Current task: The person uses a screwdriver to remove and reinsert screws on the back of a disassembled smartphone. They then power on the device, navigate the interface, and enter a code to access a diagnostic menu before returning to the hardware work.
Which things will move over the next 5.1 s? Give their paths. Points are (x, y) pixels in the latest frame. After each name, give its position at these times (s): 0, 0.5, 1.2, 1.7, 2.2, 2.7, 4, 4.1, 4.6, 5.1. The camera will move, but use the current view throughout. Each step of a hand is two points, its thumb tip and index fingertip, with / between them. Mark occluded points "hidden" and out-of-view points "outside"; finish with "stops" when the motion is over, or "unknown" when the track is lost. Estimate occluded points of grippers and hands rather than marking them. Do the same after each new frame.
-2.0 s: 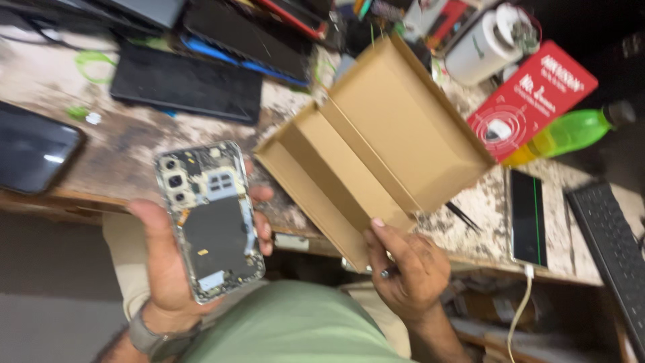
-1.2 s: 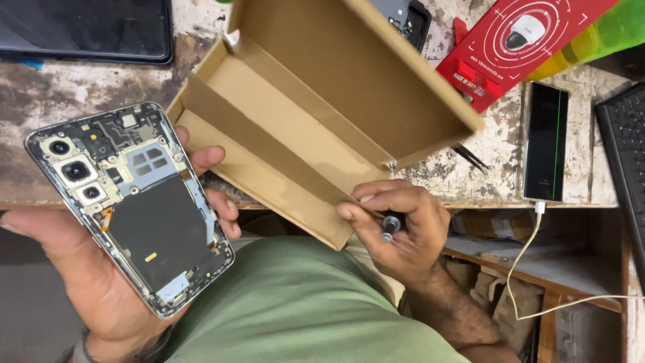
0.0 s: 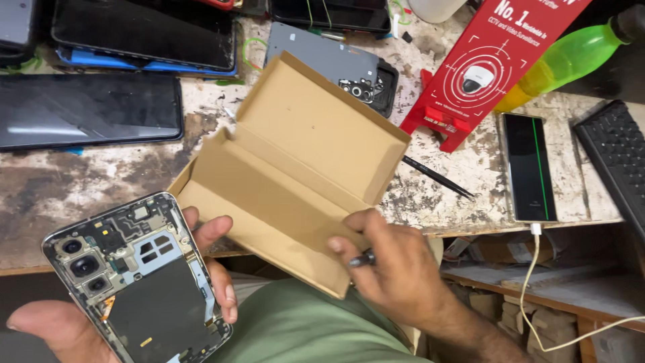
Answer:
disassembled smartphone with exposed internals: (143, 287) (183, 259) (209, 282) (166, 284) (148, 291) (102, 308) (191, 277) (190, 274) (233, 284) (215, 281)
brown cardboard box: (292, 176) (306, 175) (302, 192) (309, 194) (288, 228) (271, 182) (285, 156) stops
silver precision screwdriver: (363, 259) (411, 251) (315, 269) (298, 289) (293, 302) (317, 205) (347, 168) (347, 166) (343, 175) (335, 175)
left hand: (23, 313)/(197, 208) (69, 253)/(222, 186) (138, 307)/(244, 220) (78, 314)/(201, 219) (54, 321)/(210, 223) (88, 282)/(173, 219) (222, 223)/(293, 188) (213, 238)/(255, 194) (220, 313)/(255, 226) (219, 312)/(239, 217)
right hand: (336, 244)/(354, 226) (376, 237)/(370, 235) (299, 306)/(303, 253) (309, 312)/(280, 249) (274, 314)/(272, 271) (293, 207)/(295, 205) (322, 162)/(292, 143) (319, 160)/(288, 141) (317, 170)/(284, 146) (297, 178)/(286, 161)

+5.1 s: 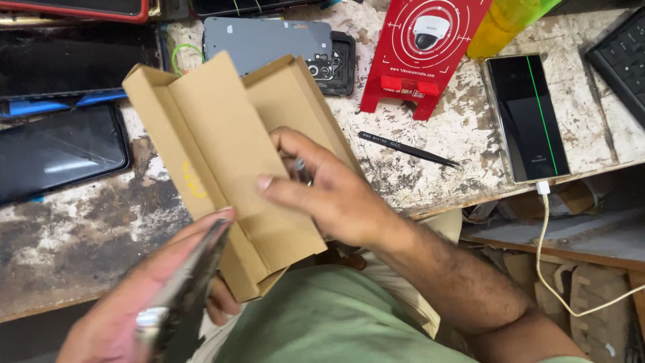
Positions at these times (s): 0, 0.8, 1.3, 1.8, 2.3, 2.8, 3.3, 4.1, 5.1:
disassembled smartphone with exposed internals: (183, 302) (187, 309) (170, 287) (184, 303) (190, 303) (216, 258) (225, 255) (235, 254) (240, 258)
brown cardboard box: (240, 161) (226, 161) stops
silver precision screwdriver: (300, 169) (447, 157) (513, 118) (392, 196) (381, 194) (367, 152) (339, 183) (331, 203) (330, 210)
left hand: (181, 337)/(210, 230) (142, 339)/(213, 242) (154, 237)/(208, 210) (186, 299)/(194, 217) (204, 298)/(135, 198) (225, 239)/(224, 207) (236, 236)/(240, 204) (241, 238)/(254, 217) (246, 241)/(256, 227)
right hand: (257, 181)/(247, 164) (471, 93)/(408, 130) (524, 120)/(516, 75) (375, 189)/(398, 124) (374, 208)/(375, 161) (356, 160)/(414, 122) (332, 198)/(382, 158) (324, 214)/(365, 178) (324, 220)/(361, 188)

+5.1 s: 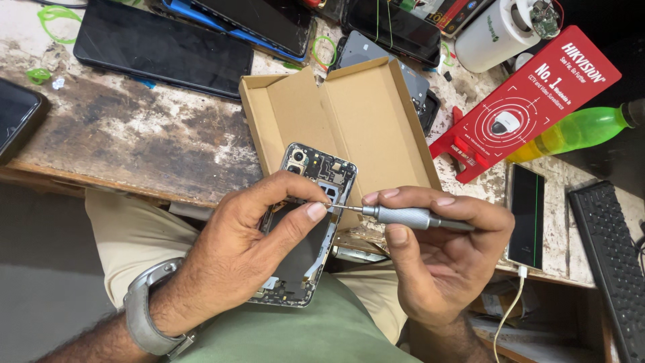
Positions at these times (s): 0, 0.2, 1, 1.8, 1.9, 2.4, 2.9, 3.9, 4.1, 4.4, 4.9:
disassembled smartphone with exposed internals: (301, 226) (301, 226) (301, 231) (297, 238) (297, 238) (297, 238) (297, 237) (296, 235) (292, 233) (290, 231) (282, 224)
silver precision screwdriver: (405, 217) (403, 220) (414, 201) (405, 207) (398, 209) (398, 203) (372, 194) (389, 199) (389, 195) (392, 196) (381, 189)
left hand: (317, 213)/(324, 206) (318, 213)/(324, 206) (310, 230)/(295, 121) (305, 239)/(297, 134) (304, 239)/(296, 132) (304, 239)/(294, 131) (306, 239)/(294, 128) (303, 239)/(286, 131) (300, 237)/(282, 126) (301, 233)/(280, 121) (293, 222)/(266, 108)
right hand: (393, 223)/(443, 209) (390, 226)/(443, 212) (400, 212)/(445, 197) (405, 218)/(428, 196) (405, 233)/(419, 202) (402, 222)/(414, 186) (382, 237)/(386, 200) (391, 211)/(409, 192) (387, 207)/(403, 180) (383, 218)/(396, 184) (372, 208)/(393, 180)

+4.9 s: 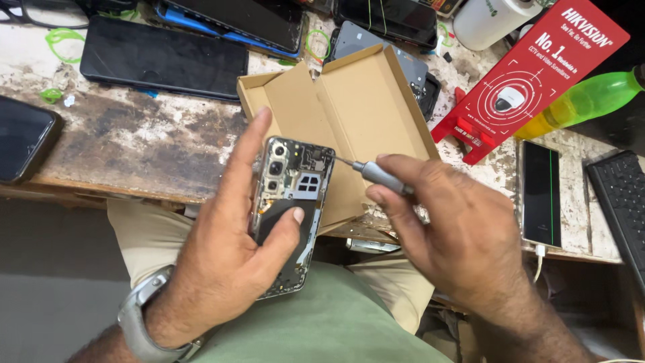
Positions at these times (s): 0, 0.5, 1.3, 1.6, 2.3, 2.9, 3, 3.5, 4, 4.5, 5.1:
disassembled smartphone with exposed internals: (286, 218) (237, 226) (265, 211) (292, 211) (287, 208) (284, 210) (289, 211) (294, 209) (305, 198) (307, 193) (301, 195)
silver precision screwdriver: (381, 176) (419, 165) (413, 187) (385, 197) (380, 197) (375, 201) (365, 206) (335, 211) (354, 203) (346, 208) (325, 201)
left hand: (297, 215)/(261, 107) (244, 222)/(211, 123) (280, 207)/(284, 170) (305, 201)/(320, 177) (304, 199)/(310, 185) (299, 207)/(275, 110) (297, 211)/(265, 102) (300, 215)/(266, 103) (310, 206)/(277, 92) (312, 205)/(279, 90) (309, 203)/(271, 84)
right hand: (374, 196)/(392, 166) (413, 164)/(419, 151) (412, 190)/(427, 171) (395, 202)/(393, 182) (384, 201)/(386, 182) (368, 208)/(382, 184) (363, 215)/(376, 194) (332, 218)/(338, 201) (366, 225)/(380, 188) (362, 241)/(371, 197) (361, 253)/(342, 208)

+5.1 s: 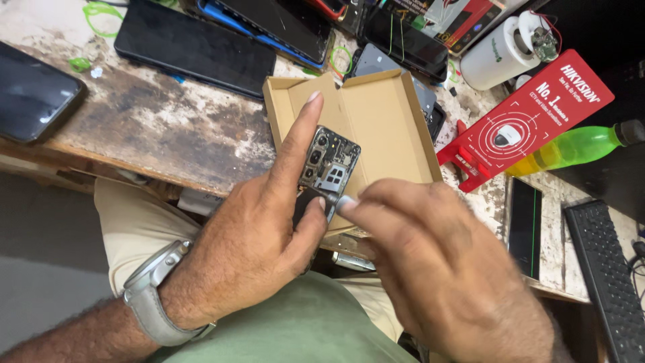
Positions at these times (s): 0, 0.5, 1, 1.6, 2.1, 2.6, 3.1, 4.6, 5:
disassembled smartphone with exposed internals: (316, 198) (319, 202) (312, 201) (302, 204) (246, 194) (240, 253) (220, 250) (179, 287) (116, 323)
brown cardboard box: (353, 148) (353, 148) (353, 148) (353, 148) (353, 148) (353, 148) (338, 146) (355, 174) (328, 177)
silver precision screwdriver: (345, 205) (347, 204) (335, 201) (330, 209) (496, 216) (444, 204) (349, 190) hidden hidden
left hand: (321, 207)/(305, 90) (320, 212)/(304, 94) (317, 209)/(298, 92) (305, 217)/(286, 99) (247, 190)/(220, 88) (249, 249)/(287, 176) (229, 247)/(272, 175) (190, 285)/(227, 200) (144, 307)/(170, 246)
right hand: (372, 258)/(363, 212) (363, 226)/(361, 194) (354, 234)/(358, 201) (337, 269)/(330, 224) (533, 204)/(556, 180) (422, 182)/(450, 164) (317, 192)/(321, 174) (281, 272)/(286, 227) (259, 280)/(250, 243)

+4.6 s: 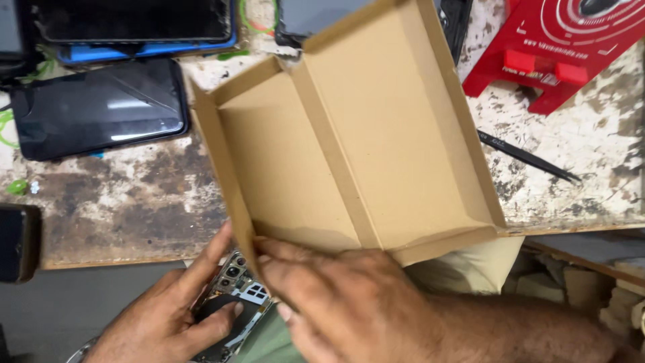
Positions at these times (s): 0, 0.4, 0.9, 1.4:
disassembled smartphone with exposed internals: (227, 313) (203, 341) (211, 322) (216, 289)
brown cardboard box: (343, 151) (315, 163) (325, 162) (323, 152)
left hand: (241, 302)/(241, 213) (221, 322)/(225, 259) (230, 320)/(232, 245) (233, 294)/(236, 219)
right hand: (283, 309)/(270, 260) (251, 337)/(238, 290) (263, 324)/(246, 287) (268, 301)/(255, 268)

